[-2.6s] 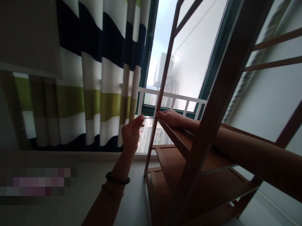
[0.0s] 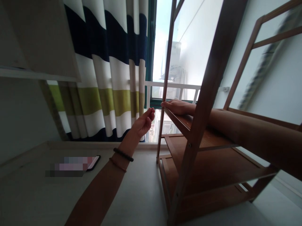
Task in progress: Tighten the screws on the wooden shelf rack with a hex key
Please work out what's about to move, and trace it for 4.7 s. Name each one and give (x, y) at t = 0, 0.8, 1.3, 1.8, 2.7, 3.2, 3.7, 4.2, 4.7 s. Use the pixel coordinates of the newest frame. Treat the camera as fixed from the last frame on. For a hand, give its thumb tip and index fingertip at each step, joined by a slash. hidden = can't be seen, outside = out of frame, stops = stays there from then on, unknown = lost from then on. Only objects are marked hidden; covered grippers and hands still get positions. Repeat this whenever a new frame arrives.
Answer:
left hand: (151, 108)/(152, 109) (155, 108)/(155, 107) (149, 102)/(154, 103) (152, 111)/(152, 111) (152, 107)/(152, 111) (153, 105)/(152, 102) (150, 107)/(152, 105) (152, 108)/(151, 106) (153, 108)/(152, 104)
right hand: (160, 105)/(168, 112) (158, 102)/(166, 113) (160, 102)/(164, 112) (159, 101)/(166, 111) (159, 102)/(166, 112) (160, 101)/(164, 113) (161, 102)/(159, 112) unknown

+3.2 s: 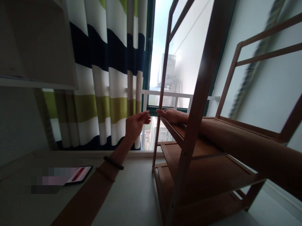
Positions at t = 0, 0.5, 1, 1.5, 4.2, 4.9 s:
left hand: (150, 115)/(149, 111) (147, 116)/(148, 114) (149, 117)/(148, 115) (150, 117)/(148, 113) (150, 121)/(149, 120) (150, 115)/(148, 120)

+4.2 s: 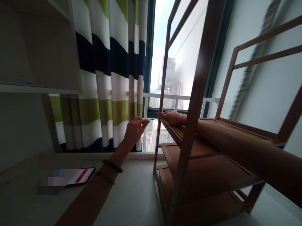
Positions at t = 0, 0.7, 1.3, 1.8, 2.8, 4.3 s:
left hand: (151, 123)/(150, 122) (151, 117)/(150, 122) (152, 119)/(152, 115) (150, 119)/(151, 119) (151, 119)/(149, 116) (151, 116)/(150, 115)

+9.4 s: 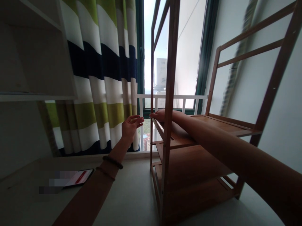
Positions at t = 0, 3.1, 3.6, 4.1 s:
left hand: (144, 119)/(140, 117) (142, 120)/(142, 118) (142, 117)/(142, 120) (143, 118)/(141, 125)

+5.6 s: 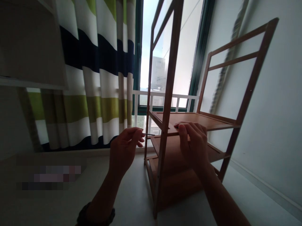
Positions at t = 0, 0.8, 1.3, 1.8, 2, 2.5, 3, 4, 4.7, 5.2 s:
metal hex key: (147, 134) (136, 136) (145, 129) (140, 125) (133, 124) (142, 129) (143, 129) (145, 128) (142, 127) (146, 130)
left hand: (142, 133)/(142, 131) (133, 130)/(134, 124) (140, 130)/(138, 126) (134, 127)/(132, 123) (126, 127)/(123, 121) (138, 132)/(135, 126) (138, 131)/(137, 126) (141, 127)/(142, 129) (137, 127)/(139, 126) (139, 129)/(142, 129)
right hand: (182, 127)/(176, 130) (173, 130)/(167, 126) (167, 138)/(167, 126) (159, 147)/(168, 124) (154, 149)/(166, 125) (153, 145)/(162, 127) stops

